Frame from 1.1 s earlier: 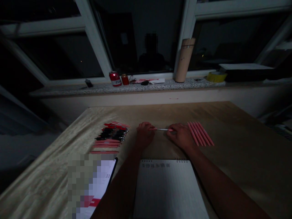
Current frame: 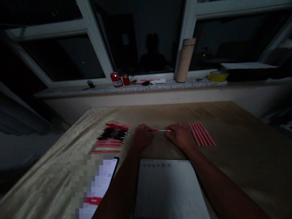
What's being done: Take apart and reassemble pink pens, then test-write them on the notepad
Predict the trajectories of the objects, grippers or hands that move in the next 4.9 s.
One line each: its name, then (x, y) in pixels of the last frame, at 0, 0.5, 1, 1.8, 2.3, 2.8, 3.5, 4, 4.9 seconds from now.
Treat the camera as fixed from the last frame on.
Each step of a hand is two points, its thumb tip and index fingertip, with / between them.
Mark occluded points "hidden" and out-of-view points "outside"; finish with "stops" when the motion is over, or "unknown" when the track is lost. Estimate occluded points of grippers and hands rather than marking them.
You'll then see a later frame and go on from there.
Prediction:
pink pen rear barrel: (170, 130) (171, 131) (170, 130) (163, 132) (162, 132) (166, 133) (169, 132) (170, 128) (172, 131)
left hand: (153, 134)/(153, 131) (151, 131)/(151, 131) (149, 132)/(150, 131) (151, 137)/(152, 137) (152, 136)/(153, 134) (158, 135)/(158, 134) (156, 134)/(156, 134) (152, 129)/(152, 130) (138, 123)/(141, 127)
right hand: (168, 132)/(168, 132) (168, 132)/(168, 132) (169, 132)/(169, 131) (166, 135)/(161, 133) (166, 135)/(161, 134) (169, 135)/(165, 133) (170, 133)/(169, 133) (171, 130)/(169, 128) unknown

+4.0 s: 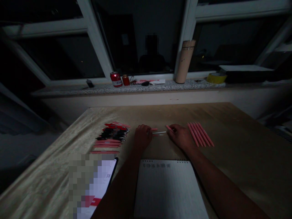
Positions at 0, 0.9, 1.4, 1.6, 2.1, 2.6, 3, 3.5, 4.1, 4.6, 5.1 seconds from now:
left hand: (151, 130)/(151, 131) (137, 123)/(140, 128) (137, 123)/(140, 128) (138, 123)/(140, 128) (138, 124)/(140, 129) (139, 124)/(140, 128) (139, 124)/(140, 128) (146, 127)/(145, 131) (154, 136)/(154, 135) stops

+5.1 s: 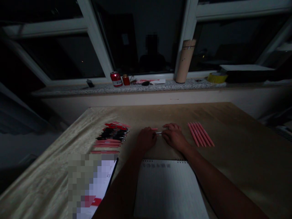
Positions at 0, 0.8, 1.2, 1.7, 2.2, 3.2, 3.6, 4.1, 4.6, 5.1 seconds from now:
pink pen rear barrel: hidden hidden hidden hidden hidden hidden (164, 132) (170, 129) (163, 128) (161, 130)
right hand: (164, 135)/(162, 135) (164, 134)/(162, 134) (164, 134)/(163, 134) (164, 135)/(163, 134) (164, 134)/(163, 133) (164, 132)/(162, 132) (162, 134)/(161, 133) (169, 129)/(172, 131) (166, 131)/(164, 129) (164, 132)/(162, 131)

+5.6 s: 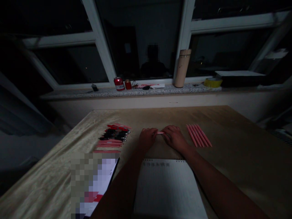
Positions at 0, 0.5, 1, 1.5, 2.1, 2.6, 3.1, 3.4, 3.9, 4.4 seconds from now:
pink pen rear barrel: (161, 133) (165, 129) (169, 126) (168, 127) (169, 127) (167, 128) (166, 130) (165, 131) (163, 132) (164, 130)
white pen refill: (159, 134) (159, 134) (159, 134) (159, 134) (159, 126) (158, 123) (156, 120) (158, 124) (160, 125) (163, 122)
left hand: (157, 133)/(158, 132) (154, 131)/(155, 131) (154, 131)/(155, 131) (155, 135)/(156, 133) (156, 128)/(156, 129) (159, 124)/(156, 122) (155, 120)/(154, 119) (158, 123)/(158, 121) (161, 127)/(161, 124) (152, 135)/(152, 136)
right hand: (163, 134)/(161, 133) (165, 130)/(163, 129) (169, 128)/(170, 120) (169, 129)/(169, 122) (169, 129)/(169, 121) (167, 129)/(165, 124) (165, 131)/(163, 127) (164, 132)/(161, 128) (163, 133)/(160, 128) (165, 132)/(163, 125)

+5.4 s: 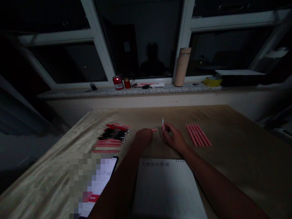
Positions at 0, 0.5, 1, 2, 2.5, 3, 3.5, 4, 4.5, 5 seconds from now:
pink pen front barrel: (153, 130) (153, 130) (153, 130) (153, 130) (153, 130) (153, 130) (152, 130) (151, 130) (153, 119) (152, 114)
left hand: (152, 136)/(151, 136) (155, 136)/(156, 138) (154, 139)/(155, 140) (157, 120)/(157, 120) (158, 119)/(157, 119) (160, 122)/(159, 121) (154, 128)/(156, 127) (149, 131)/(149, 131) (154, 121)/(153, 119) (149, 114)/(146, 110)

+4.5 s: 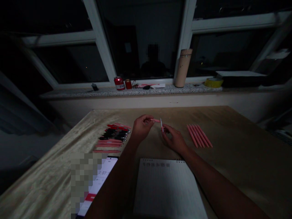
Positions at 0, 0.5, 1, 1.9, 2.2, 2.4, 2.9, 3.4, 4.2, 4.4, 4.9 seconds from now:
pink pen front barrel: (154, 120) (153, 115) (152, 116) (156, 120) (157, 121) (159, 123) stops
left hand: (155, 121)/(154, 119) (150, 114)/(147, 111) (151, 114)/(148, 111) (155, 117)/(154, 114) (157, 119)/(156, 117) (159, 121)/(158, 118) (158, 121)/(158, 118) (158, 121)/(158, 119) (161, 125)/(160, 121) (162, 125)/(160, 123) (161, 127)/(161, 124)

